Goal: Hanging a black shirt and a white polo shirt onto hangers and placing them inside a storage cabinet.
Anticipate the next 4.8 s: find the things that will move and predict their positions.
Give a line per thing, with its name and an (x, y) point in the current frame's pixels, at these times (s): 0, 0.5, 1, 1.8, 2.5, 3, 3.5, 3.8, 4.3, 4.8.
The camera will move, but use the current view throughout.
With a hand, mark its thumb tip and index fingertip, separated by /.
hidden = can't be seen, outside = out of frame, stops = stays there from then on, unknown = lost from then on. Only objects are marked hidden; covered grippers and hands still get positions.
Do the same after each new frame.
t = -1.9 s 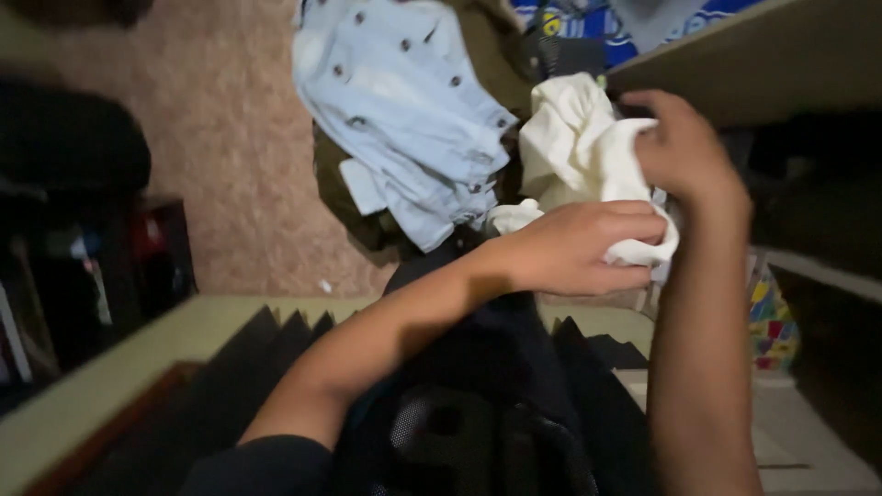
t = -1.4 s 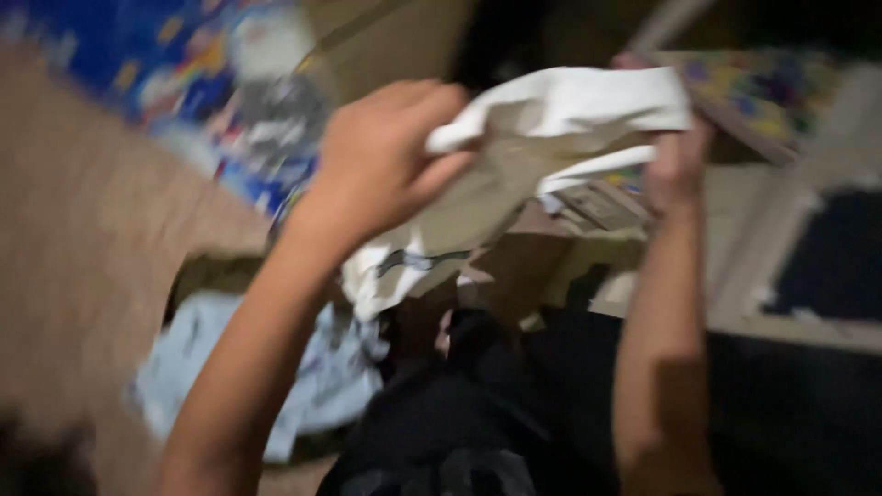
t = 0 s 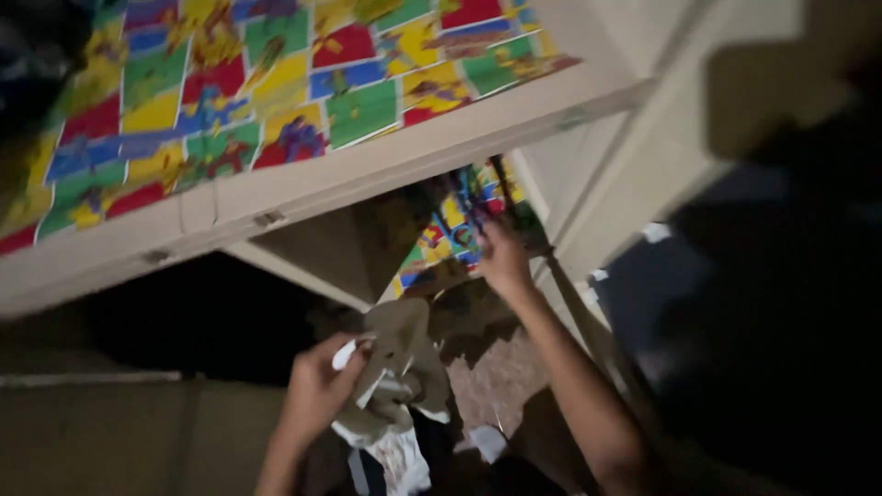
white collared shirt with black lettered stripe: (393, 375) (355, 408) outside outside outside outside outside outside outside outside
black plastic hanger: (469, 207) (494, 286) (427, 423) outside (526, 435) (344, 403) (364, 395) (352, 393) (351, 481) outside
left hand: (360, 363)/(367, 349) (328, 385)/(307, 332) outside/(237, 494) outside outside outside outside outside outside outside
right hand: (485, 245)/(481, 235) (548, 360)/(534, 358) (523, 416)/(510, 401) (512, 436)/(502, 434) (565, 408)/(565, 409) (340, 379)/(347, 374) (382, 383)/(392, 364) (375, 391)/(375, 383) (413, 477)/(410, 471) outside

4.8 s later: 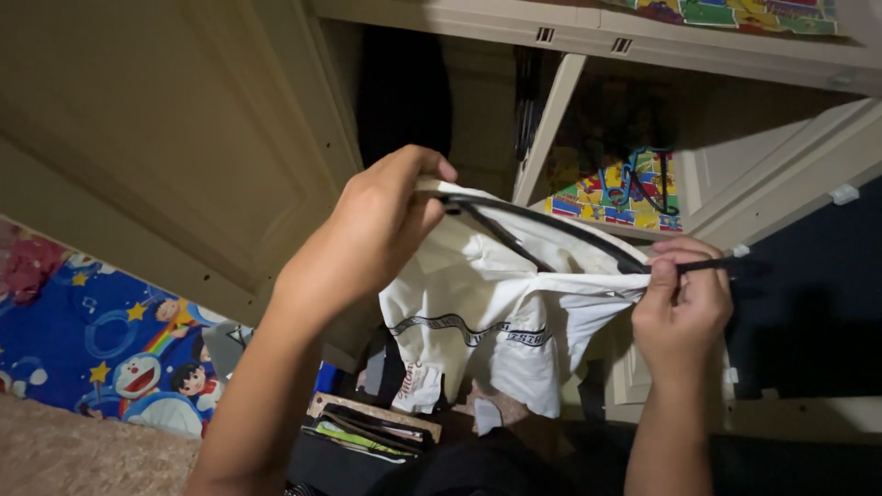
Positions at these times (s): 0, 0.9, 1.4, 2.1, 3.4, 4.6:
white collared shirt with black lettered stripe: (489, 303) (532, 302) (543, 279) (558, 260) (554, 237) (565, 213)
black plastic hanger: (593, 248) (599, 249) (657, 172) (681, 150) (645, 45) (717, 33)
left hand: (443, 202)/(443, 171) (461, 224)/(459, 206) (404, 157)/(412, 147) (461, 179)/(445, 164) (479, 69)/(454, 40) (501, 92)/(509, 106)
right hand: (658, 253)/(658, 260) (613, 241)/(603, 245) (673, 136)/(663, 160) (718, 101)/(701, 121) (749, 96)/(750, 77) outside

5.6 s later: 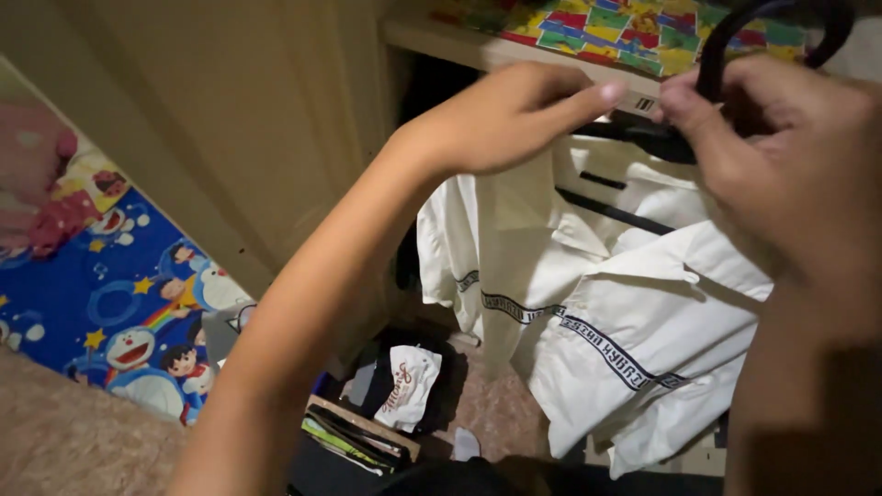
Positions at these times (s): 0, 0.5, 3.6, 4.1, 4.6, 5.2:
white collared shirt with black lettered stripe: (586, 296) (562, 298) hidden hidden (480, 224) (519, 245)
black plastic hanger: (655, 145) (646, 172) hidden hidden (518, 34) (530, 39)
left hand: (605, 96)/(585, 111) (653, 129)/(641, 140) unknown
right hand: (680, 87)/(684, 81) (656, 119)/(685, 130) (802, 65)/(784, 62) (512, 181)/(534, 206) (658, 102)/(629, 125) (696, 119)/(699, 123)

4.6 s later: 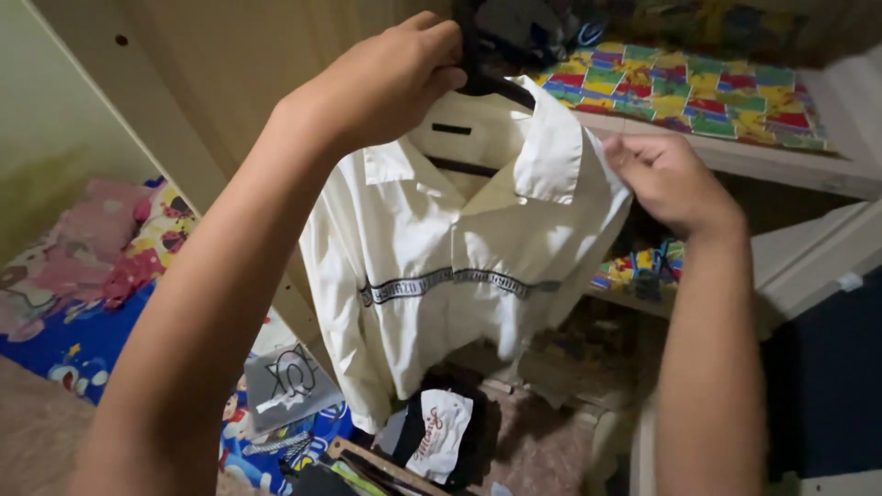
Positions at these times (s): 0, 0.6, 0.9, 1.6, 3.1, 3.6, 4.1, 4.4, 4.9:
white collared shirt with black lettered stripe: (462, 255) (495, 272) (520, 264) (518, 256) (533, 261) (591, 278) (545, 352) (475, 393) (453, 371)
black plastic hanger: (480, 90) (488, 94) (504, 63) (506, 71) (611, 106) (569, 211) (532, 303) (512, 354) (482, 346)
left hand: (460, 81)/(445, 69) (470, 86)/(458, 73) (484, 72)/(462, 46) (483, 74)/(469, 38) (553, 105)/(562, 79) (424, 197)/(424, 200) (403, 398)/(387, 329) (436, 454)/(421, 438) (443, 449)/(435, 450)
right hand: (615, 140)/(594, 162) (643, 153)/(647, 156) (698, 113)/(730, 104) (753, 164)/(747, 173) outside/(679, 14) unknown

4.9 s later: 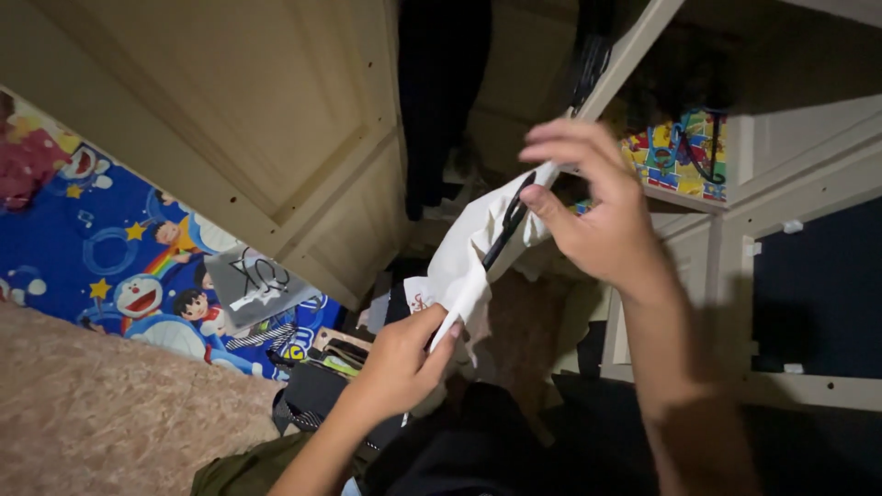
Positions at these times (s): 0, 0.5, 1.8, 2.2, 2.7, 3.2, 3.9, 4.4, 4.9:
white collared shirt with black lettered stripe: (471, 255) (478, 248) (561, 315) (550, 304) (522, 333) (524, 338) (553, 334) (503, 333) (439, 243)
black plastic hanger: (507, 227) (508, 217) (573, 337) (564, 293) (571, 353) (582, 332) (627, 324) (678, 144) (768, 38)
left hand: (457, 332)/(448, 331) (485, 336)/(473, 331) (492, 368)/(461, 305) (469, 350)/(468, 320) (476, 429)/(482, 389) (480, 403)/(490, 369) (448, 394)/(442, 357) (478, 274)/(475, 282) (495, 153)/(485, 119)
right hand: (521, 195)/(521, 185) (470, 294)/(500, 315) (649, 319)/(637, 310) (621, 262)/(619, 254) (626, 324)/(621, 304) (617, 349)/(598, 314) (763, 272)/(750, 257) (803, 151)/(805, 157) outside

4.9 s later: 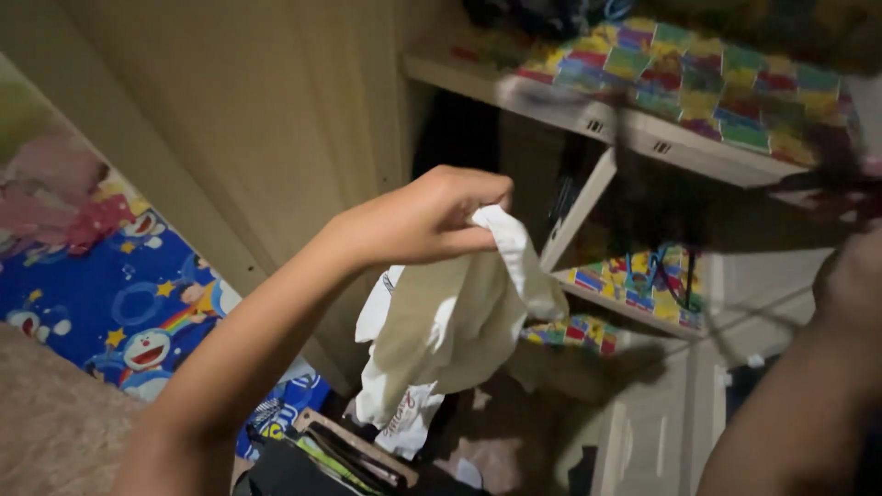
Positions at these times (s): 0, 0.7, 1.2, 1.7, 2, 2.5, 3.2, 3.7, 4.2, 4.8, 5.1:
white collared shirt with black lettered stripe: (448, 317) (490, 270) (511, 299) (513, 332) (512, 362) (510, 341) (553, 362) (555, 352) (640, 335) (563, 264) (541, 237)
black plastic hanger: (717, 179) (654, 117) (605, 153) (649, 264) (581, 271) (617, 231) (579, 252) (606, 238) (698, 200) (678, 102) (665, 38)
left hand: (499, 246)/(492, 220) (522, 159)/(496, 145) (472, 152)/(443, 139) (437, 221)/(426, 221) (495, 261)/(496, 236) (398, 245)/(376, 223) (476, 279)/(487, 246) (458, 270)/(484, 252) (609, 141)/(563, 139) (623, 99)/(607, 81) (611, 53)/(621, 10)
right hand: outside/(852, 192) (768, 79)/(734, 111) (693, 154)/(684, 171) (659, 259)/(654, 255) (586, 248)/(597, 253) (618, 186)/(645, 188) (566, 191)/(565, 187) (649, 168)/(646, 199) outside/(833, 156) (751, 17)/(773, 10) (751, 88)/(756, 112)

